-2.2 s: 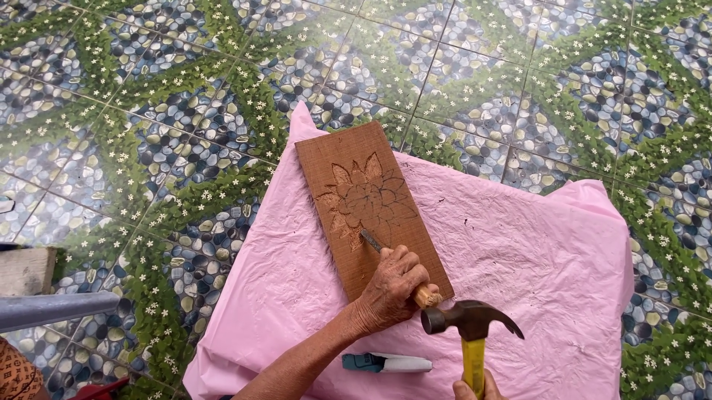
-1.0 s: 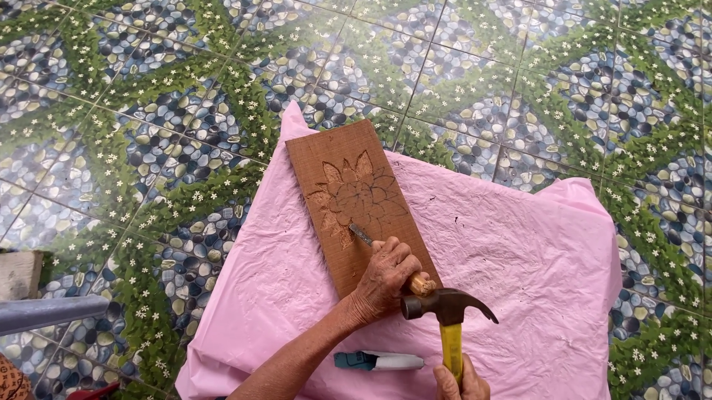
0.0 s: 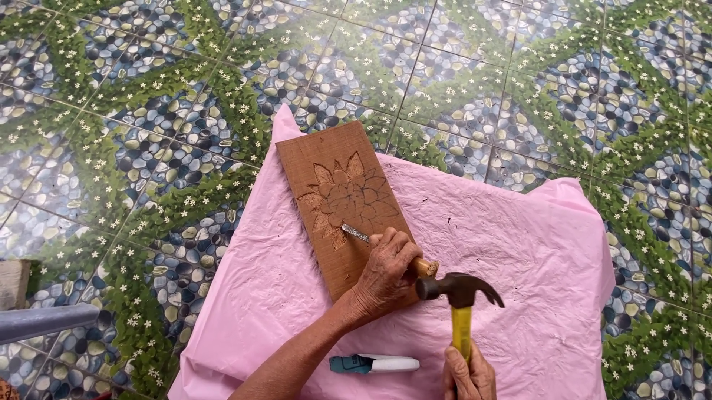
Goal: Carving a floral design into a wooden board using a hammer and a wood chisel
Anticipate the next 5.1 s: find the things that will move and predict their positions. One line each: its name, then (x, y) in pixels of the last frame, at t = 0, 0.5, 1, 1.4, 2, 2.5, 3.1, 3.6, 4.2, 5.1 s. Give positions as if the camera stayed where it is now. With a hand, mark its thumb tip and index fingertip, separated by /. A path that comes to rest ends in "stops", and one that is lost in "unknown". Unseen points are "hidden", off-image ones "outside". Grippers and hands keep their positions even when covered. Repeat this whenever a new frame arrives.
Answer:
claw hammer with yellow and black handle: (462, 341) (490, 340) (487, 339) (502, 330) (525, 335) (524, 337) (521, 332) (529, 325) stops
wood chisel with wooden handle: (387, 249) (381, 253) (301, 241) (296, 249) (284, 252) (292, 250) (290, 247) (288, 273) (289, 283) (293, 281)
left hand: (428, 265)/(420, 259) (426, 261)/(415, 258) (342, 236)/(334, 215) (336, 249)/(331, 229) (325, 252)/(321, 233) (337, 251)/(328, 236) (336, 243)/(320, 235) (334, 270)/(324, 247) (319, 278)/(329, 245) (327, 279)/(332, 247)
right hand: (453, 354)/(443, 351) (469, 354)/(475, 358) (467, 353)/(476, 355) (483, 346)/(497, 333) (507, 350)/(527, 330) (508, 352)/(527, 334) (512, 351)/(532, 332) (398, 289)/(392, 271) (334, 224)/(341, 227) (354, 233)/(341, 225)

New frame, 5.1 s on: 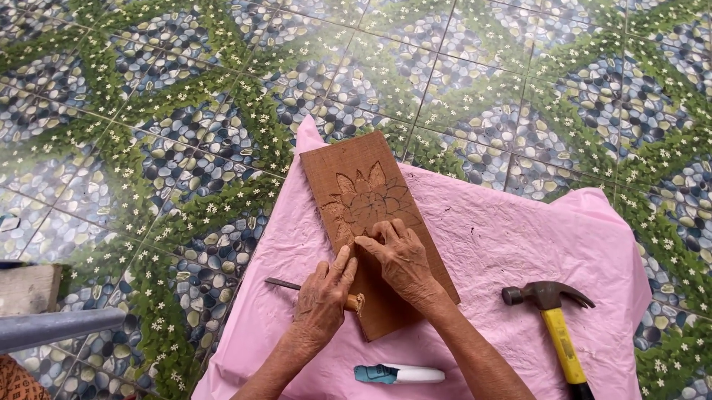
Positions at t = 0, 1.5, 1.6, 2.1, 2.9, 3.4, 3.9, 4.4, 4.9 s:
claw hammer with yellow and black handle: (562, 339) (562, 339) (562, 339) (562, 339) (562, 339) (564, 338) outside (456, 387) (458, 385)
wood chisel with wooden handle: (314, 292) (367, 299) (386, 307) (395, 291) (401, 289) (400, 288) (397, 285) (396, 283) (391, 280)
left hand: (348, 290)/(352, 258) (404, 300)/(393, 307) (425, 323)/(415, 323) (442, 309)/(425, 306) (444, 317)/(422, 312) (442, 308)/(422, 312) (441, 303)/(420, 308) (432, 297)/(414, 304) (427, 292)/(411, 300)
right hand: (374, 244)/(361, 236) (439, 264)/(444, 255) (425, 275)/(430, 254) (422, 277)/(432, 258) (489, 317)/(506, 294) (552, 347)/(575, 335) outside/(493, 396) (441, 396)/(457, 375) (443, 392)/(458, 371)

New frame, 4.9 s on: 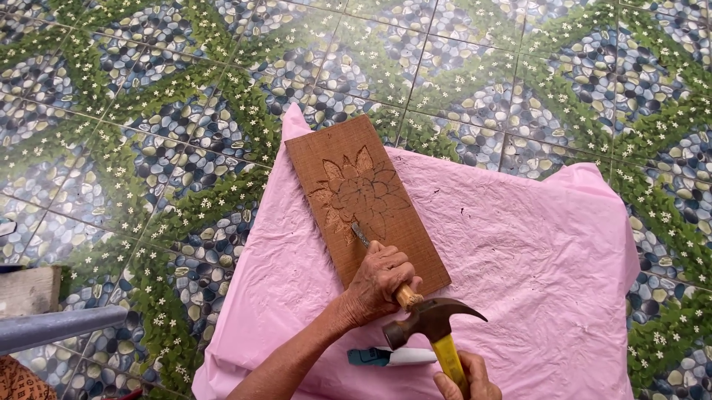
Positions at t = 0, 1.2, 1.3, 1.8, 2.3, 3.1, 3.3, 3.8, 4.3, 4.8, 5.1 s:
claw hammer with yellow and black handle: (453, 368) (452, 383) (445, 374) (443, 366) (447, 379) (422, 368) (421, 370) (419, 375) (406, 366) (398, 376) (395, 376)
wood chisel with wooden handle: (383, 266) (380, 273) (378, 273) (376, 271) (371, 275) (358, 276) (358, 277) (352, 279) stops
left hand: (418, 277)/(403, 285) (413, 282)/(399, 292) (412, 283)/(398, 293) (411, 283)/(396, 291) (405, 291)/(391, 298) (386, 302)/(372, 304) (376, 308)/(368, 306) (372, 305)/(361, 305) (361, 319)/(356, 305) (365, 315)/(354, 304) (369, 320)/(355, 305)
right hand: (440, 377)/(455, 356) (437, 392)/(451, 367) (434, 385)/(444, 365) (434, 376)/(445, 356) (435, 388)/(445, 368) (414, 378)/(421, 358) (412, 381)/(422, 361) (404, 385)/(418, 364) (393, 374)/(405, 354) (384, 385)/(398, 364) (380, 381)/(397, 364)

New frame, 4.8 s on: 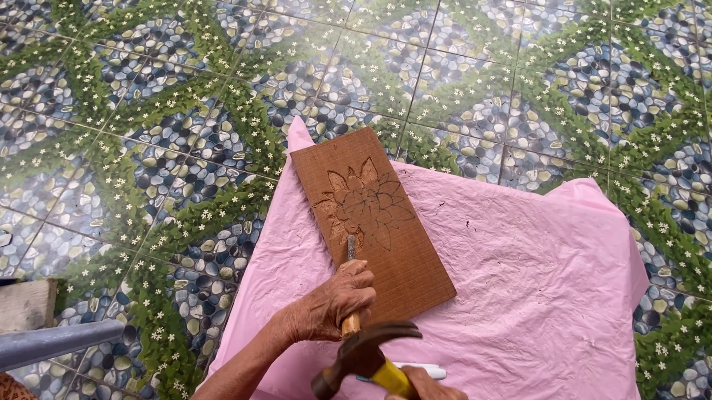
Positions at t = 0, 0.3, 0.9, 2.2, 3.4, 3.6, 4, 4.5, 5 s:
claw hammer with yellow and black handle: (400, 384) (398, 385) (445, 369) (488, 330) (468, 308) (483, 308) (485, 312) (484, 314) (487, 304)
wood chisel with wooden handle: (352, 284) (352, 285) (379, 279) (400, 250) (398, 245) (395, 242) (398, 244) (398, 241) (395, 236)
left hand: (368, 323)/(357, 312) (372, 328)/(357, 313) (408, 293)/(397, 298) (437, 251)/(425, 255) (434, 244)/(425, 241) (426, 249)/(424, 238) (429, 245)/(426, 241) (431, 246)/(425, 241) (441, 235)/(430, 236)
right hand: (386, 395)/(399, 373) (382, 390)/(398, 373) (435, 381)/(443, 359) (478, 335)/(473, 333) (468, 315)/(460, 315) (480, 315)/(469, 316) (481, 318)/(472, 322) (480, 321)/(469, 323) (483, 311)/(473, 313)

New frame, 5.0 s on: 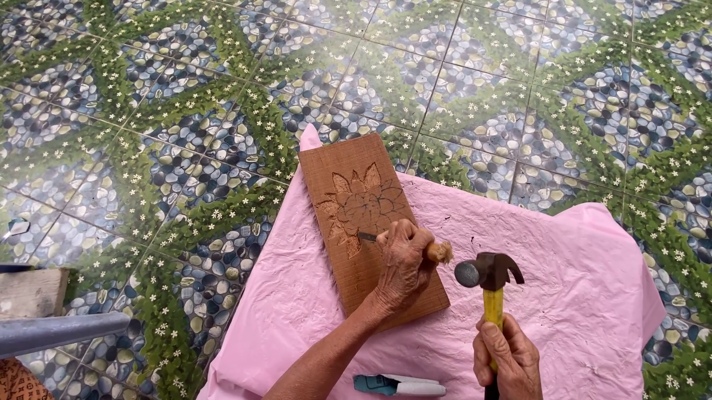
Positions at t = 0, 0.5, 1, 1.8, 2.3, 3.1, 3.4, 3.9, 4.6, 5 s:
claw hammer with yellow and black handle: (493, 320) (482, 289) (485, 274) (508, 294) (506, 312) (482, 312) (474, 317) (474, 318) (481, 285) (467, 255)
wood chisel with wooden handle: (403, 244) (404, 230) (405, 226) (349, 217) (307, 245) (325, 207) (322, 211) (325, 214) (336, 213) (332, 211)
left hand: (449, 246)/(438, 247) (436, 221)/(432, 225) (430, 218)/(433, 216) (378, 204)/(379, 200) (358, 249)/(333, 252) (318, 191)/(328, 187) (313, 189)/(318, 196) (324, 191)/(324, 201) (336, 196)/(335, 192) (330, 193)/(330, 180)
right hand: (488, 327)/(478, 328) (481, 299)/(466, 297) (482, 278)/(470, 278) (504, 301)/(493, 302) (500, 316)/(493, 319) (477, 319)/(470, 321) (468, 325)/(462, 325) (467, 326)/(462, 327) (471, 291)/(466, 281) (452, 263)/(450, 252)

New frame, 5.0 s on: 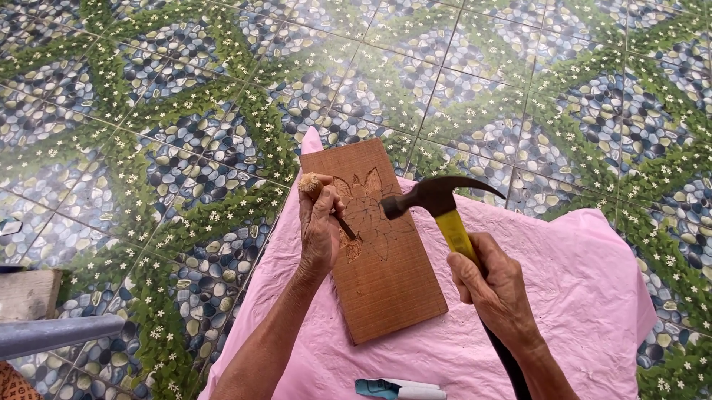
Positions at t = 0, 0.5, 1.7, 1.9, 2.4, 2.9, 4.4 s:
claw hammer with yellow and black handle: (465, 254) (412, 198) (379, 190) (380, 178) (405, 178) (401, 180) (422, 220)
left hand: (329, 193)/(328, 180) (346, 188)/(343, 185) (348, 185)/(343, 185) (343, 184)/(338, 183) (351, 191)/(347, 189) (357, 194)/(350, 194) (332, 196)/(336, 190)
right hand: (451, 263)/(448, 252) (398, 204)/(399, 196) (362, 186)/(363, 191) (368, 177)/(370, 182) (391, 180)/(394, 177) (384, 183)/(387, 180) (408, 223)/(403, 223)

